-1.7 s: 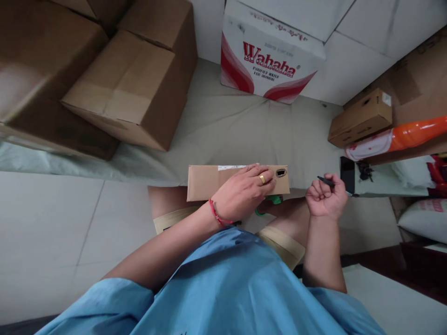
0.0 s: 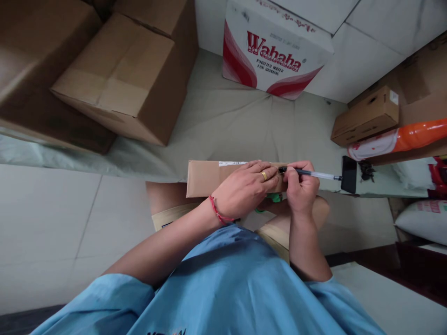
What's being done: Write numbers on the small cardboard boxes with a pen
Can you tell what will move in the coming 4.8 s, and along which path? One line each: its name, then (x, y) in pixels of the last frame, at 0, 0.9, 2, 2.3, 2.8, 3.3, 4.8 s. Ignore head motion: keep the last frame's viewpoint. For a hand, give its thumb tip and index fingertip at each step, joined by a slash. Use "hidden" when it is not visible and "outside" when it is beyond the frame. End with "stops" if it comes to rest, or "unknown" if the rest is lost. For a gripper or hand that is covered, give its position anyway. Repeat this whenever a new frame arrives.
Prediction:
black and clear pen: (312, 174) (314, 176) (316, 182) (316, 182) (308, 185) (311, 169) (304, 158)
right hand: (290, 166)/(287, 170) (296, 166)/(293, 170) (298, 170)/(297, 173) (297, 173)/(295, 176) (290, 173)/(288, 177) (303, 162)/(301, 158) (329, 182)/(342, 185)

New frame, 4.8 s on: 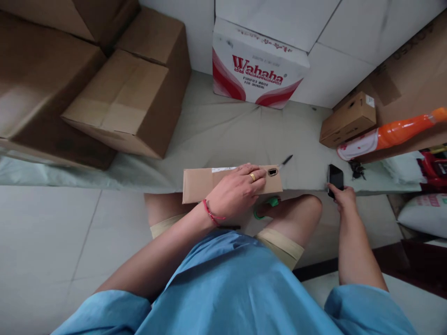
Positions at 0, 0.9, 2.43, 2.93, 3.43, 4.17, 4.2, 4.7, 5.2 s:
black smartphone: (336, 180) (287, 182) hidden (343, 169) (337, 174) stops
narrow cardboard box with white label: (232, 183) (240, 184) (236, 182) (234, 184) (269, 170) (331, 121) (332, 121) (322, 119) (328, 116)
left hand: (257, 191)/(264, 189) (254, 190)/(261, 177) (256, 195)/(253, 192) (256, 194)/(264, 169) (262, 174)/(239, 144) (227, 176)/(229, 173) stops
right hand: (322, 183)/(336, 185) (266, 202)/(293, 181) unknown

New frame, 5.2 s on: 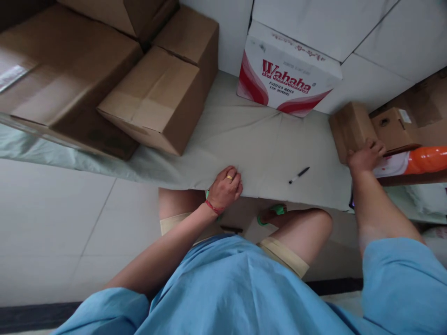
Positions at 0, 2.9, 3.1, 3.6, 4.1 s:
taped cardboard box with torn corner: (122, 15) (260, 154) (278, 193) (281, 209) (262, 190)
left hand: (239, 183)/(242, 179) (217, 156)/(211, 141) (241, 183)/(233, 171) (244, 175)/(252, 177) (226, 179)/(237, 185)
right hand: (347, 151)/(366, 139) (301, 188)/(291, 183) (337, 209)/(300, 191) (328, 203)/(310, 194) unknown

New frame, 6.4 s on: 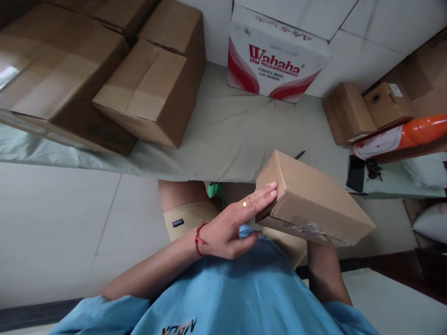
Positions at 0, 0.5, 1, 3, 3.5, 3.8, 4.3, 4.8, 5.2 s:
black and clear pen: (300, 155) (300, 155) (300, 155) (300, 155) (300, 155) (297, 158) (341, 141) (345, 113) (327, 110)
taped cardboard box with torn corner: (311, 200) (286, 198) (274, 196) (270, 181) (269, 156) stops
left hand: (260, 235)/(280, 194) (239, 185)/(242, 175) (230, 194)/(223, 169) (272, 178)/(267, 139) (292, 198)/(289, 158) (292, 191)/(290, 165) (290, 190)/(302, 168) stops

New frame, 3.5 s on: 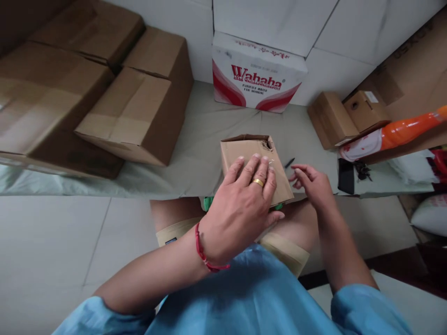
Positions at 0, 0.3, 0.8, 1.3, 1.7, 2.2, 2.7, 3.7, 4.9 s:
black and clear pen: (288, 164) (287, 166) (324, 149) (315, 131) (301, 127) (298, 123) (328, 128) (292, 162) (292, 162)
black smartphone: (346, 176) (346, 176) (346, 176) (346, 176) (346, 176) (346, 176) (346, 176) (346, 176) (335, 169)
left hand: (280, 211)/(274, 171) (279, 203)/(276, 178) (278, 204)/(286, 180) (278, 205)/(286, 183) (277, 204)/(286, 182) (276, 203)/(286, 183) (275, 202)/(283, 183) (276, 201)/(278, 175) (271, 201)/(281, 177)
right hand: (294, 170)/(288, 170) (293, 167)/(288, 159) (303, 148)/(309, 155) (288, 132)/(292, 138) (276, 135)/(278, 145) (274, 132)/(275, 141) (303, 122)/(299, 127) (328, 169)/(348, 164) (322, 175)/(339, 172)

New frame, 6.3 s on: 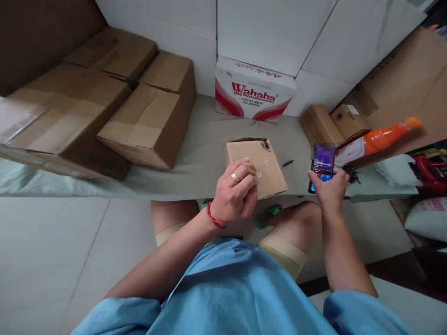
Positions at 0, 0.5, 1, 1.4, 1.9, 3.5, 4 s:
black smartphone: (322, 167) (331, 176) stops
taped cardboard box with torn corner: (256, 168) (258, 167) (249, 168) (209, 168) (222, 153) (324, 130) hidden
left hand: (252, 186)/(259, 192) (253, 185)/(260, 191) (231, 183)/(219, 168) (163, 190)/(174, 184) (231, 192)/(196, 173) (246, 181)/(241, 173) (230, 181)/(229, 175)
right hand: (309, 174)/(330, 170) (322, 180)/(340, 180) (278, 179)/(275, 171) (243, 187)/(244, 169) (238, 203)/(239, 184) (338, 163)/(344, 148) unknown

